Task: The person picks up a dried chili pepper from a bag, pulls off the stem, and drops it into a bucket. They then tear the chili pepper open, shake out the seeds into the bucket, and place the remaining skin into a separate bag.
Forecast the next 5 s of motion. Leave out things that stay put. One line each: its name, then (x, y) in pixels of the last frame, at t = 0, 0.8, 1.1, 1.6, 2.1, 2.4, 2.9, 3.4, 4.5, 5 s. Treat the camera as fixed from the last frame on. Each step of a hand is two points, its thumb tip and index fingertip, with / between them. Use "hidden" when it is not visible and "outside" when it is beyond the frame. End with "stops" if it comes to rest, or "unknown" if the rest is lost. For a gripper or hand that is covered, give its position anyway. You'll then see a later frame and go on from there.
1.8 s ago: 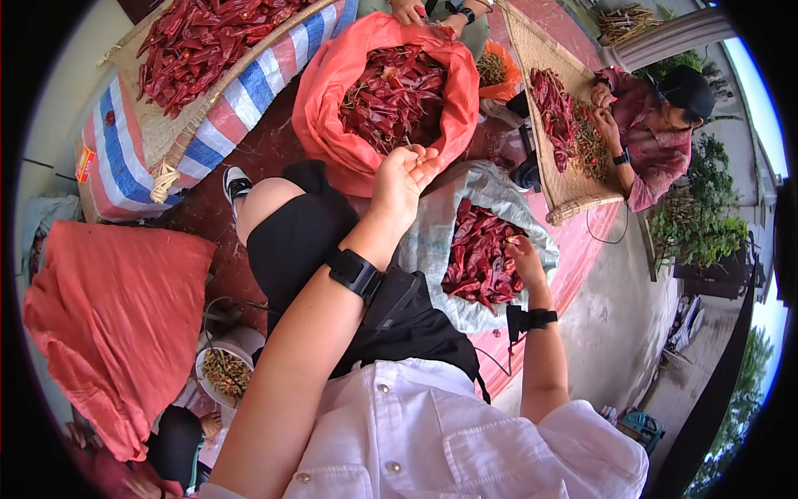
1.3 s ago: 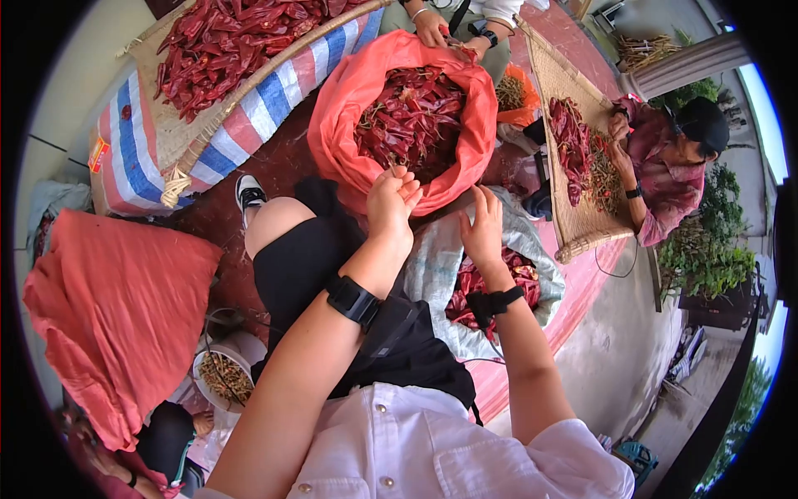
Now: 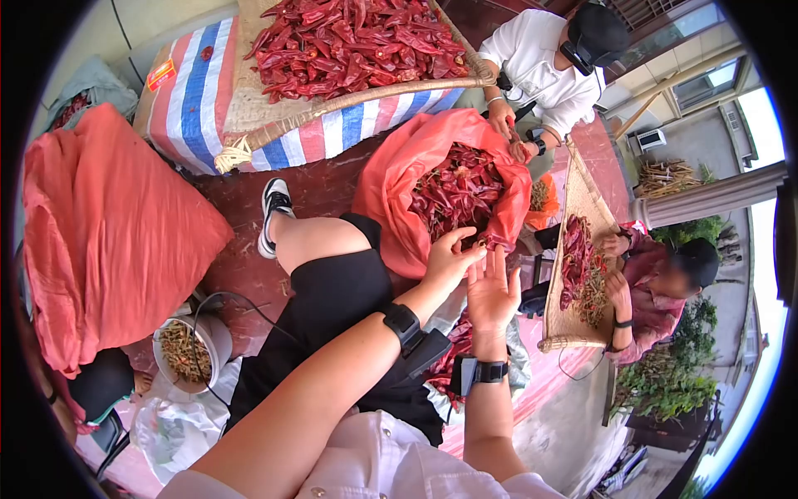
dried red chili pepper: (491, 242) (494, 288) (492, 304) (485, 296) (488, 309) (490, 323) (488, 321) (493, 319) (489, 291) (485, 301)
left hand: (480, 252)/(472, 231) (493, 276)/(494, 271) (497, 283)/(497, 280) (489, 274)/(492, 279) (496, 283)/(501, 289) (502, 302)/(500, 307) (499, 295)/(498, 291) (503, 299)/(497, 301) (490, 270)/(494, 278) (481, 252)/(477, 253)
right hand: (519, 268)/(499, 247) (494, 291)/(505, 273) (496, 292)/(484, 296) (484, 293)/(485, 298) (496, 297)/(482, 305) (505, 311)/(487, 312) (497, 301)/(487, 303) (515, 300)/(492, 302) (494, 289)/(486, 289) (489, 290)/(481, 295)

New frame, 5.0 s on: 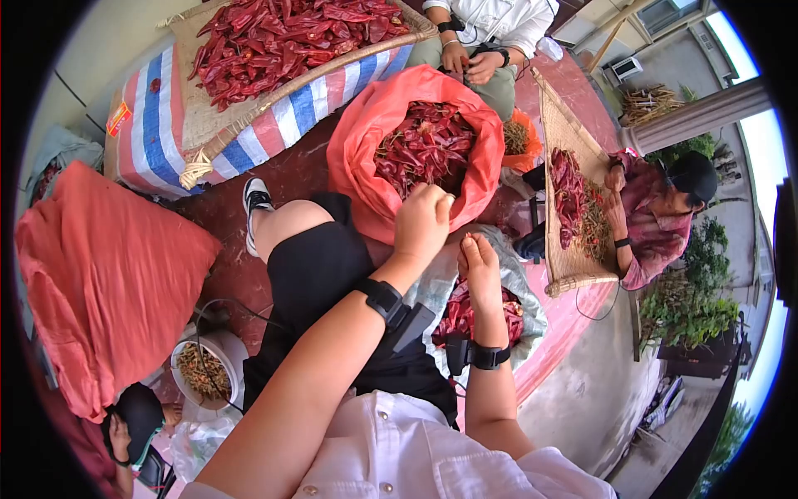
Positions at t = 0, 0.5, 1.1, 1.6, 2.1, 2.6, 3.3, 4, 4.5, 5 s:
dried red chili pepper: hidden hidden hidden hidden (425, 186) (468, 245) (459, 247) (449, 250) (483, 251) hidden
left hand: (448, 198)/(444, 201) (439, 203)/(445, 210) (400, 175)/(405, 171) (405, 174)/(407, 170) (410, 173)/(405, 173) (468, 226)/(469, 234) (471, 251)/(466, 251) (441, 206)/(447, 217) (473, 242)/(477, 240) (469, 260)/(463, 260)
right hand: (468, 238)/(461, 245) (506, 301)/(524, 299) (446, 199)/(450, 184) (407, 174)/(402, 165) (426, 178)/(426, 169) (471, 251)/(472, 244) (476, 255)/(464, 264) (460, 255)/(455, 240) (482, 257)/(485, 239) (478, 266)/(481, 248)

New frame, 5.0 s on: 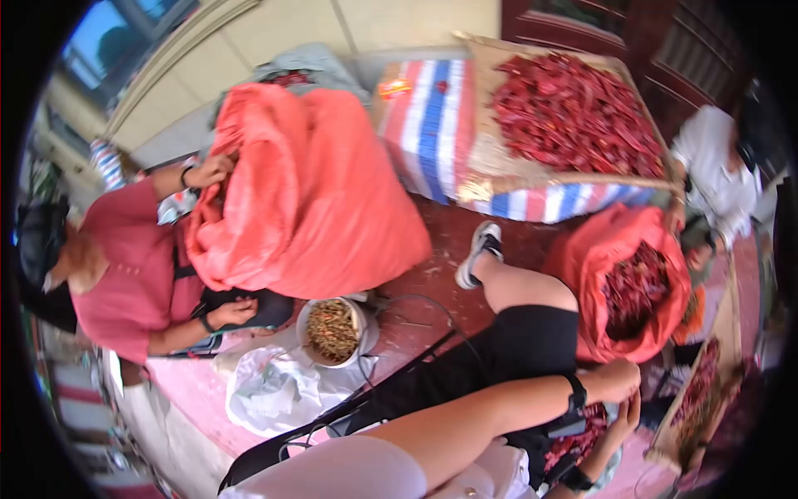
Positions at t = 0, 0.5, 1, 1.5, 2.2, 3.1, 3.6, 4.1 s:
left hand: (629, 391)/(624, 390) (625, 392)/(623, 388) (633, 393)/(630, 389) (641, 387)/(642, 383) (637, 389)/(634, 387) (646, 387)/(643, 385) (641, 383)/(638, 385) (646, 387)/(649, 381)
right hand: (625, 400)/(634, 388) (631, 399)/(639, 385) (631, 403)/(638, 389) (638, 401)/(649, 389) (637, 400)/(643, 396) (642, 392)/(634, 387) stops

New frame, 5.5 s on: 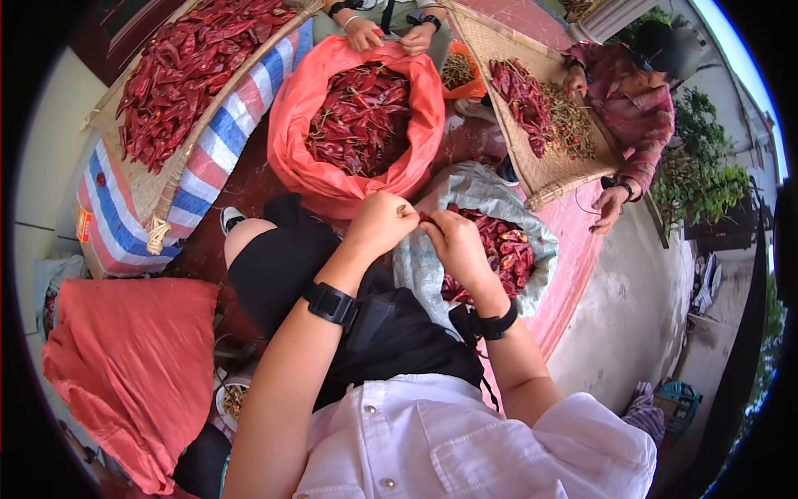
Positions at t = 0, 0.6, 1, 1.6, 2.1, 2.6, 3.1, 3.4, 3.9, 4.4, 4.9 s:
dried red chili pepper: (424, 218) (426, 220) (431, 213) (438, 212) (439, 223) (443, 226) (449, 226) (449, 229) (448, 226) (439, 216) (441, 207)
bunch of chili stems: (401, 211) (401, 206) (399, 203) hidden hidden hidden (421, 220) (423, 226) (425, 219) hidden hidden
left hand: (415, 218)/(407, 222) (417, 220)/(407, 225) (420, 217)/(416, 219) (428, 207)/(428, 201) (428, 220)/(423, 218) (433, 222)/(425, 222) (436, 224)/(433, 223) (440, 223)/(438, 222) (435, 219)/(432, 221) (423, 193)/(421, 210) (433, 210)/(433, 216)
right hand: (426, 226)/(434, 224) (425, 227)/(430, 222) (434, 216)/(429, 224) (446, 204)/(436, 218) (443, 209)/(447, 225) (445, 214)/(450, 231) (454, 214)/(451, 228) (454, 218)/(451, 229) (451, 217)/(451, 229) (446, 221)/(439, 219) (449, 216)/(445, 202)

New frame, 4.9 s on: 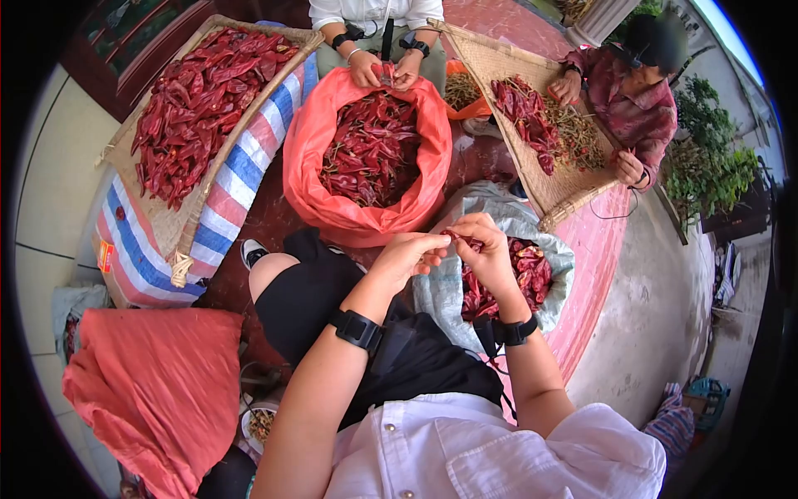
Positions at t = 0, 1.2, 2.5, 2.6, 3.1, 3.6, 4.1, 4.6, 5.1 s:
left hand: (444, 239)/(445, 245) (433, 236)/(434, 246) (440, 238)/(438, 240) (440, 242)/(439, 243) (434, 246)/(434, 249) (432, 236)/(433, 237) (436, 240)/(437, 244) (436, 240)/(433, 252) (438, 244)/(434, 256)
right hand: (460, 243)/(455, 231) (449, 244)/(445, 232) (452, 240)/(445, 233) (452, 242)/(445, 235) (445, 240)/(438, 237) (456, 233)/(448, 227) (451, 236)/(445, 230) (450, 238)/(445, 231) (455, 241)/(449, 235)

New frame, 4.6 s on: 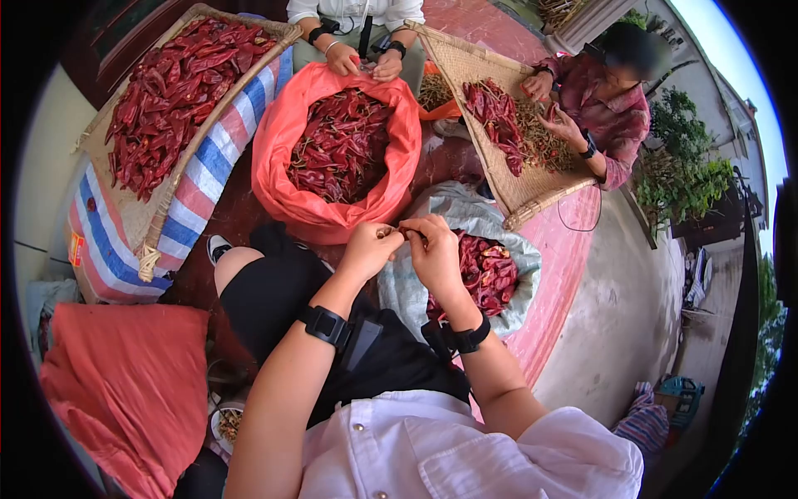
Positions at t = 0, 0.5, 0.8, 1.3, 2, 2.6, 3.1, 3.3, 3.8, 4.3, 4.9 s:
dried red chili pepper: (403, 232) (407, 238) (408, 240) (403, 241) (423, 218) (427, 232) (468, 242) hidden hidden hidden hidden
left hand: (401, 236)/(398, 248) (403, 239)/(399, 252) (403, 241)/(395, 252) (398, 244)/(389, 249) (404, 233)/(402, 244) (402, 229)/(407, 234) (397, 229)/(396, 230) (391, 218)/(391, 221) (173, 241)/(179, 239) (180, 384)/(184, 388) (200, 416)/(204, 420)
right hand: (415, 233)/(410, 227) (420, 237)/(414, 231) (419, 240)/(412, 233) (415, 243)/(409, 237) (431, 215)/(424, 207) (435, 227)/(429, 218) (470, 242)/(467, 232) (472, 254)/(470, 245) (426, 257)/(424, 248) (414, 256)/(410, 250) (416, 252)/(410, 245)

